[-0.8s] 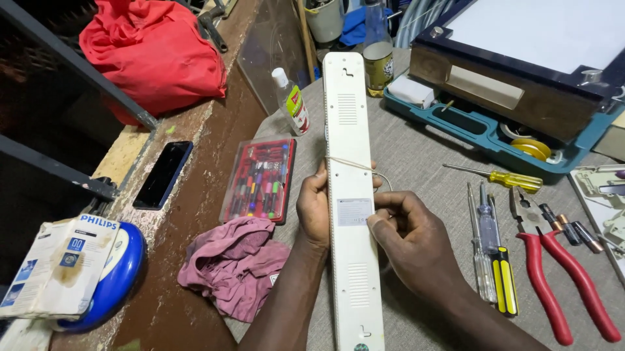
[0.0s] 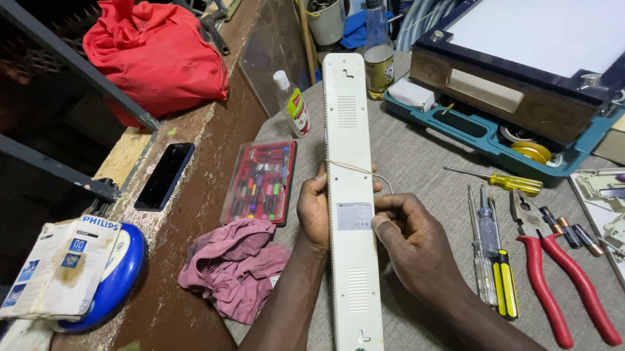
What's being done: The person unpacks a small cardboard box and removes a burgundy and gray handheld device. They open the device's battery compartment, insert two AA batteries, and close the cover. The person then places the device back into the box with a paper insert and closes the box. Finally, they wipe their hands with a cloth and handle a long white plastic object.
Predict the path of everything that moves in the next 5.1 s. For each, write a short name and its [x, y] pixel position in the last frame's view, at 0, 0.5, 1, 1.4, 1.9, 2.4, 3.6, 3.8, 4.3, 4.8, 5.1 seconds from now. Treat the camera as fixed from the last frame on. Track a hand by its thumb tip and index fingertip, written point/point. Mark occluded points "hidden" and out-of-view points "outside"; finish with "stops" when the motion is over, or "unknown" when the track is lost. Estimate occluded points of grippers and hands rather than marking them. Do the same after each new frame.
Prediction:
long white plastic lamp: [353, 205] [358, 202] [362, 210] [360, 211] [357, 213] [364, 221] [378, 234] [381, 237] stops
left hand: [326, 176]/[351, 157] [334, 175]/[335, 142] [322, 163]/[346, 149] [323, 166]/[344, 159] [325, 166]/[350, 166] [340, 167]/[378, 180] [368, 177]/[380, 172] [371, 186]/[378, 181] [375, 188]/[377, 178] [367, 185]/[370, 159] [365, 185]/[368, 156]
right hand: [377, 219]/[369, 209] [372, 219]/[375, 197] [368, 230]/[357, 208] [359, 233]/[356, 205] [353, 240]/[361, 199] [360, 230]/[377, 195] [397, 211]/[400, 177] [396, 212]/[398, 184] [402, 206]/[395, 188] [396, 199]/[399, 180] [396, 198]/[398, 180]

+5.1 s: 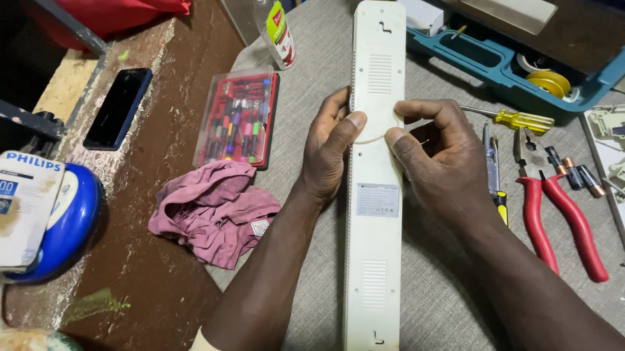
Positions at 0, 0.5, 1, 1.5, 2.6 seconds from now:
long white plastic lamp: [377, 183] [377, 184] [378, 190] [358, 188] [359, 188]
left hand: [360, 118]/[363, 86] [363, 119]/[364, 93] [369, 130]/[350, 125] [302, 126]/[287, 104] [219, 124]/[205, 105]
right hand: [394, 134]/[399, 113] [395, 136]/[397, 118] [384, 155]/[391, 138] [371, 164]/[374, 145] [375, 158]/[374, 145]

